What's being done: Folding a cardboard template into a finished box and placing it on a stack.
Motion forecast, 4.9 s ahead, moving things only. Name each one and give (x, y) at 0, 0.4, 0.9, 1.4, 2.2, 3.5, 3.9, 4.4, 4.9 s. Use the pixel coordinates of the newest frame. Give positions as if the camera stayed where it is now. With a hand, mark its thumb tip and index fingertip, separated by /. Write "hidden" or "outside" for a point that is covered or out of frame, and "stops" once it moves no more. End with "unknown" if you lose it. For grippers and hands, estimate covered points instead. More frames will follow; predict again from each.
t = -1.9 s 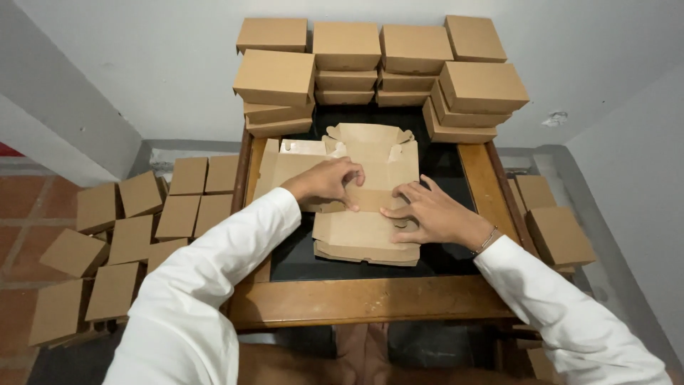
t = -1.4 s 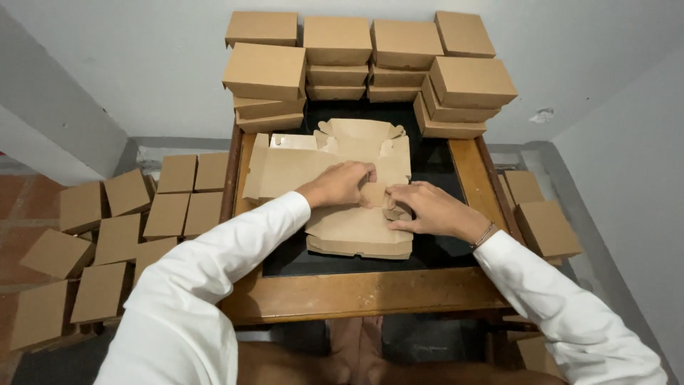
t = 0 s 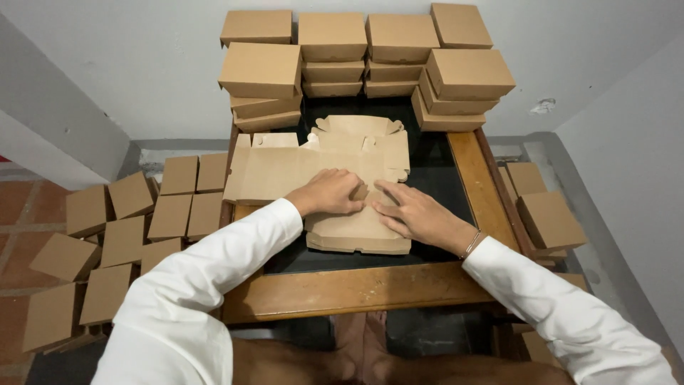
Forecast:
brown cardboard box template: (303, 173) (303, 173) (303, 174) (304, 176) (302, 176) (366, 138) (434, 161) (409, 176) (405, 179)
left hand: (361, 202)/(349, 201) (358, 203)/(350, 200) (358, 204)/(349, 201) (359, 205)/(353, 201) (354, 206)/(348, 204) (399, 212)/(412, 142) (387, 227)/(397, 217) (361, 234)/(371, 197) (351, 226)/(353, 193)
right hand: (382, 220)/(376, 211) (381, 224)/(371, 211) (383, 222)/(377, 211) (385, 221)/(382, 214) (382, 218)/(383, 214) (425, 130)/(422, 100) (415, 117)/(420, 121) (406, 132)/(404, 126) (368, 208)/(362, 204)

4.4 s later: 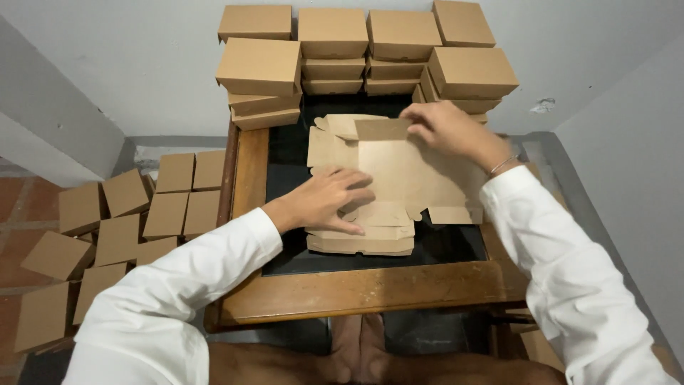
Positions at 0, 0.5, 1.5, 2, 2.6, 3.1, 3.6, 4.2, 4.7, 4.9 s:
brown cardboard box template: (411, 176) (407, 178) (406, 178) (406, 178) (405, 180) (405, 176) (406, 178) (403, 167) (385, 166) (386, 170)
left hand: (362, 235)/(372, 197) (352, 226)/(353, 192) (343, 188)/(348, 174) (345, 189)/(349, 174) (354, 200)/(353, 171) (357, 202)/(356, 170) (340, 206)/(351, 171) (352, 206)/(347, 196) (322, 185)/(321, 184) (338, 211)/(329, 194)
right hand: (409, 131)/(407, 125) (369, 208)/(363, 204) (364, 209)/(349, 203) (368, 205)/(343, 207) (366, 192)/(355, 186) (367, 196)/(347, 182) (380, 231)/(366, 204) (381, 219)/(376, 199) (371, 211)/(369, 196) (367, 218)/(367, 205)

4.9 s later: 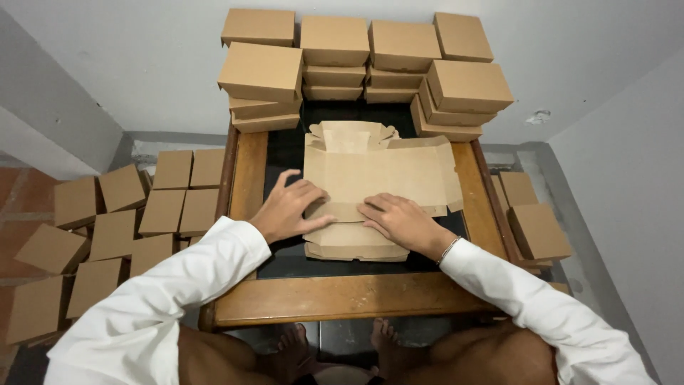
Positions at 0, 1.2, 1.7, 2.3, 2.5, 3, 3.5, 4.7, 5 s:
brown cardboard box template: (382, 179) (380, 178) (381, 177) (383, 178) (383, 177) (384, 177) (383, 177) (356, 174) (356, 175)
left hand: (334, 217)/(325, 200) (331, 203)/(331, 199) (327, 207)/(328, 204) (351, 212)/(353, 200) (343, 213)/(341, 204) (351, 218)/(353, 201) (336, 211)/(329, 201) (344, 214)/(351, 193) (344, 215)/(351, 196)
right hand: (362, 225)/(362, 211) (358, 228)/(346, 206) (362, 227)/(353, 200) (375, 226)/(365, 196) (376, 225)/(367, 196) (375, 226)/(367, 198) (377, 226)/(368, 196) (360, 203)/(358, 200) (368, 203)/(359, 199)

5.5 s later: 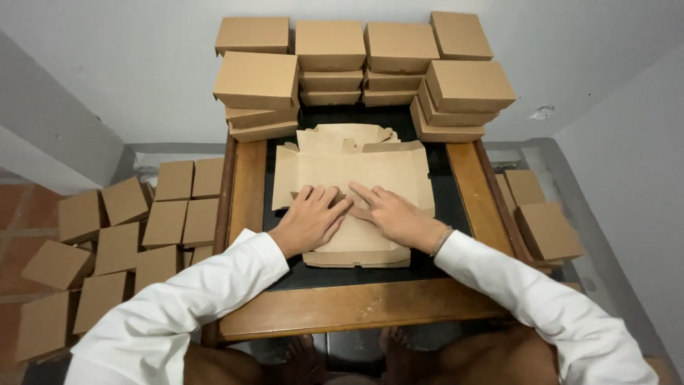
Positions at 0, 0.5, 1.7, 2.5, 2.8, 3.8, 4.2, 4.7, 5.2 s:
brown cardboard box template: (355, 179) (352, 177) (318, 180) (319, 182) (317, 181) (317, 180) (318, 180) (318, 179) (301, 179)
left hand: (345, 219)/(348, 202) (345, 217)/(341, 205) (321, 221)/(323, 211) (337, 215)/(337, 210) (340, 220)/(340, 210) (342, 235)/(327, 207) (343, 234)/(329, 214) (351, 237)/(347, 205) (331, 227)/(319, 214)
right hand: (371, 212)/(349, 210) (387, 209)/(358, 213) (366, 223)/(366, 213) (376, 212)/(368, 205) (354, 230)/(347, 208) (376, 226)/(374, 213) (375, 225)/(370, 211) (380, 223)/(373, 211) (372, 229)/(364, 214)

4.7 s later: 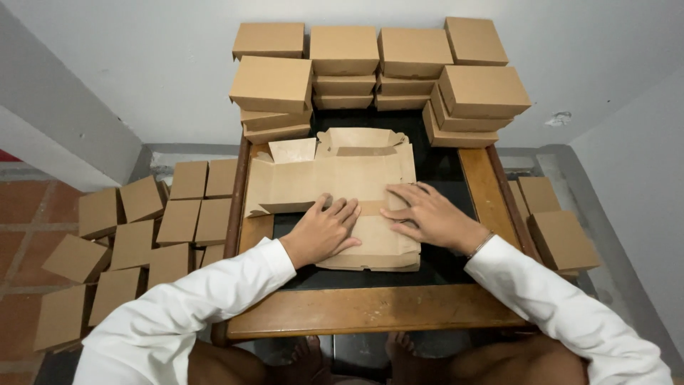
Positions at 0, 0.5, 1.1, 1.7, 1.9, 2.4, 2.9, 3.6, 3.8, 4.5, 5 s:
brown cardboard box template: (330, 183) (313, 183) (317, 187) (316, 187) (315, 187) (317, 187) (317, 188) (325, 185) (345, 181) (349, 146) (348, 141)
left hand: (362, 241)/(359, 209) (342, 231)/(331, 217) (357, 240)/(370, 224) (359, 241)/(374, 223) (361, 242)/(373, 224) (363, 243)/(371, 225) (361, 242)/(372, 225) (298, 222)/(292, 218) (339, 193)/(322, 199) (379, 144)/(380, 141) (394, 137)/(380, 130)
right hand: (391, 228)/(385, 217) (383, 235)/(375, 219) (387, 217)/(388, 218) (383, 221)/(389, 202) (381, 222)/(386, 202) (380, 224)/(389, 204) (384, 222)/(391, 204) (420, 199)/(418, 186) (433, 176)/(435, 166) (400, 182)/(406, 144) (429, 182)/(431, 155)

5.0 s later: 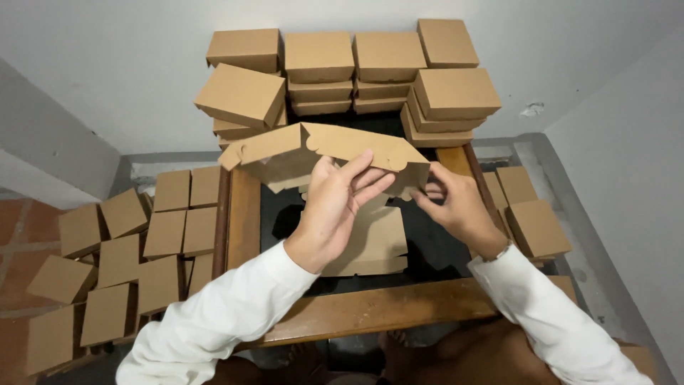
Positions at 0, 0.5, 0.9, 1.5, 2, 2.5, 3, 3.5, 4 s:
brown cardboard box template: (326, 157) (332, 165) (330, 168) (324, 177) (317, 188) stops
left hand: (369, 156)/(357, 145) (369, 157)/(358, 150) (380, 169)/(365, 159) (364, 190)/(352, 176) (350, 213)/(343, 201) (355, 215)/(350, 202) (355, 215)/(352, 203) (357, 210)/(357, 201) (354, 197)/(365, 204)
right hand: (407, 192)/(408, 166) (425, 190)/(425, 189) (399, 186)/(396, 167) (397, 193)/(386, 176) (370, 215)/(371, 190) (365, 210)/(374, 199) (368, 206)/(380, 202) (369, 205)/(377, 199) (378, 198)/(383, 221)

